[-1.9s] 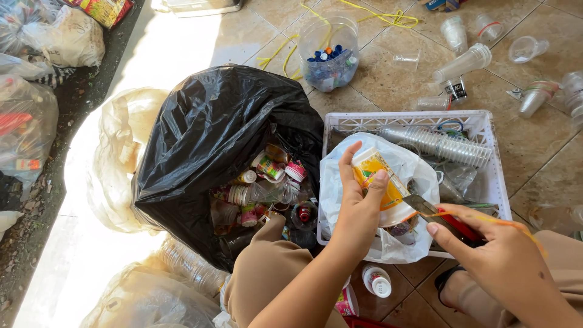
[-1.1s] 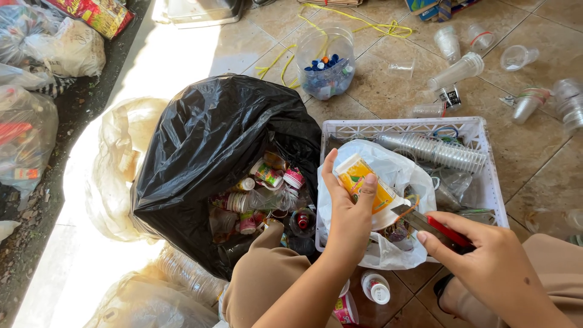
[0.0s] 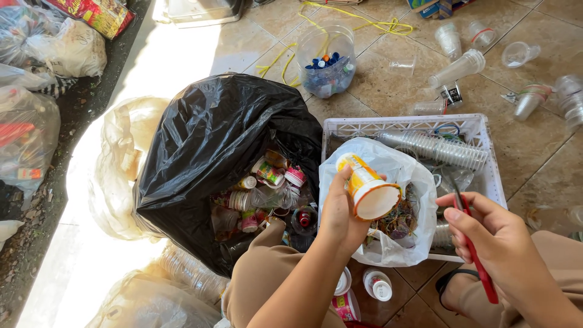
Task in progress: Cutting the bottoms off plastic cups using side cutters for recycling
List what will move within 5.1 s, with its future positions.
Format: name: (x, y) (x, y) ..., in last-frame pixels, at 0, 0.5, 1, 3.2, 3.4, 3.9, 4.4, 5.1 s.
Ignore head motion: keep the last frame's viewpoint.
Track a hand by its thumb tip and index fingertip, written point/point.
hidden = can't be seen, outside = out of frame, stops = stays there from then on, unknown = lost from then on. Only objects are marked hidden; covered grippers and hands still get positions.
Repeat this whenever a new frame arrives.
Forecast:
red utility knife: (472, 246) (501, 254) (503, 262) hidden (484, 232) (477, 235) (510, 264) (486, 266)
yellow-orange plastic cup: (366, 187) (392, 258) (382, 290) (377, 290) stops
yellow-orange plastic cup: hidden hidden hidden hidden (237, 200) (372, 206) (440, 245) (407, 226)
left hand: (344, 168)/(365, 169) (382, 253)/(366, 219) (379, 301)/(382, 276) (235, 201)/(236, 205) (233, 198)/(230, 200) (346, 214)/(364, 188) (423, 275)/(448, 244) (389, 215)/(425, 210)
right hand: (454, 215)/(440, 209) (482, 222)/(462, 214) (482, 229)/(463, 223) unknown

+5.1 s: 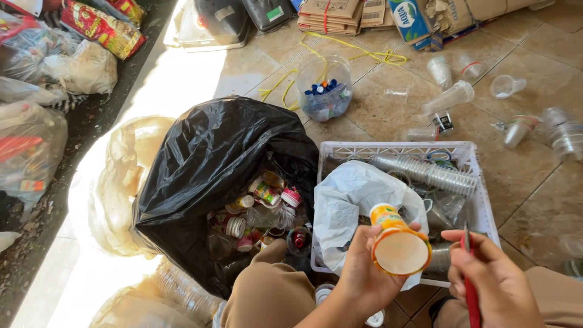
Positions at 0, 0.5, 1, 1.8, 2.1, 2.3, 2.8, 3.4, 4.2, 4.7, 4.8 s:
red utility knife: (470, 281) (430, 290) (430, 297) (432, 297) (431, 297) (431, 298) (437, 293) (430, 300) (428, 295) stops
yellow-orange plastic cup: (395, 240) (376, 234) (376, 232) (377, 232) (372, 229) (369, 226) (371, 227) stops
left hand: (378, 229)/(412, 225) (358, 227)/(383, 214) (363, 232)/(383, 212) (370, 235)/(375, 205) (367, 235)/(366, 202) (367, 235)/(362, 201) (367, 234)/(363, 197) (370, 237)/(362, 194) (369, 232)/(365, 200) stops
right hand: (457, 258)/(445, 238) (430, 287)/(417, 277) (435, 294)/(415, 285) (433, 287)/(412, 283) (430, 283)/(409, 280) (430, 282)/(409, 280) (436, 278)/(416, 275) (426, 286)/(408, 281) (425, 280)/(412, 274) (425, 277)/(413, 272) (425, 275)/(414, 271)

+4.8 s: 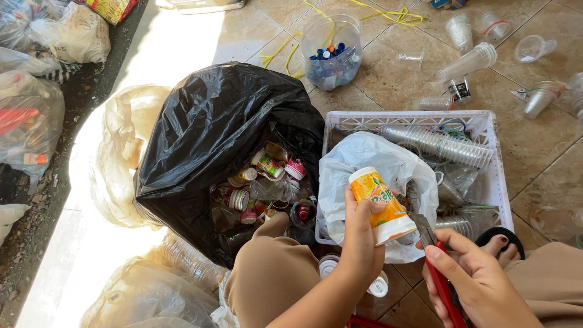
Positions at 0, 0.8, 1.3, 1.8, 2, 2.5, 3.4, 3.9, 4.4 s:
left hand: (377, 208)/(371, 178) (369, 207)/(359, 184) (364, 203)/(365, 189) (371, 205)/(369, 184) (373, 205)/(370, 182) (374, 206)/(362, 177) (373, 200)/(360, 172) (377, 202)/(363, 176) (380, 204)/(357, 171)

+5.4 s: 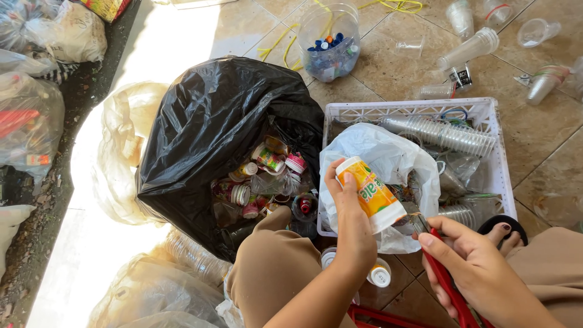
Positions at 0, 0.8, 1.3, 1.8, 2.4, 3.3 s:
red utility knife: (437, 262) (435, 264) (436, 263) (474, 246) (513, 242) (514, 247)
yellow-orange plastic cup: (371, 194) (372, 195) (368, 193) (379, 192) (382, 248) (381, 276)
left hand: (349, 178)/(344, 159) (351, 177)/(346, 156) (351, 177)/(342, 154) (344, 173)/(378, 170) (385, 253)/(375, 224) (369, 294)/(371, 274)
right hand: (426, 240)/(412, 235) (425, 246)/(411, 238) (424, 244)/(412, 229) (467, 205)/(448, 208) (524, 190)/(491, 192) (518, 192)/(486, 193)

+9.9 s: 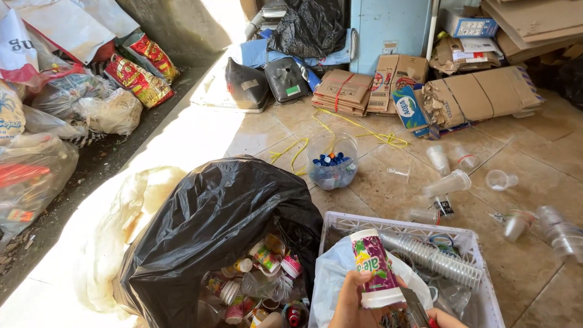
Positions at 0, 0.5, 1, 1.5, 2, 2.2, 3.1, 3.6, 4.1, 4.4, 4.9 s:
red utility knife: (421, 313) (420, 323) (424, 325) (429, 327) outside outside outside outside outside outside outside
left hand: (366, 273)/(387, 263) (359, 271)/(377, 258) (356, 271)/(373, 262) (368, 281)/(380, 257) (369, 285)/(381, 260) (368, 282)/(380, 258) (375, 282)/(377, 258) (368, 274)/(383, 269) (374, 277)/(381, 262) stops
right hand: (427, 324)/(420, 319) outside outside outside outside outside outside (425, 326)/outside outside outside outside

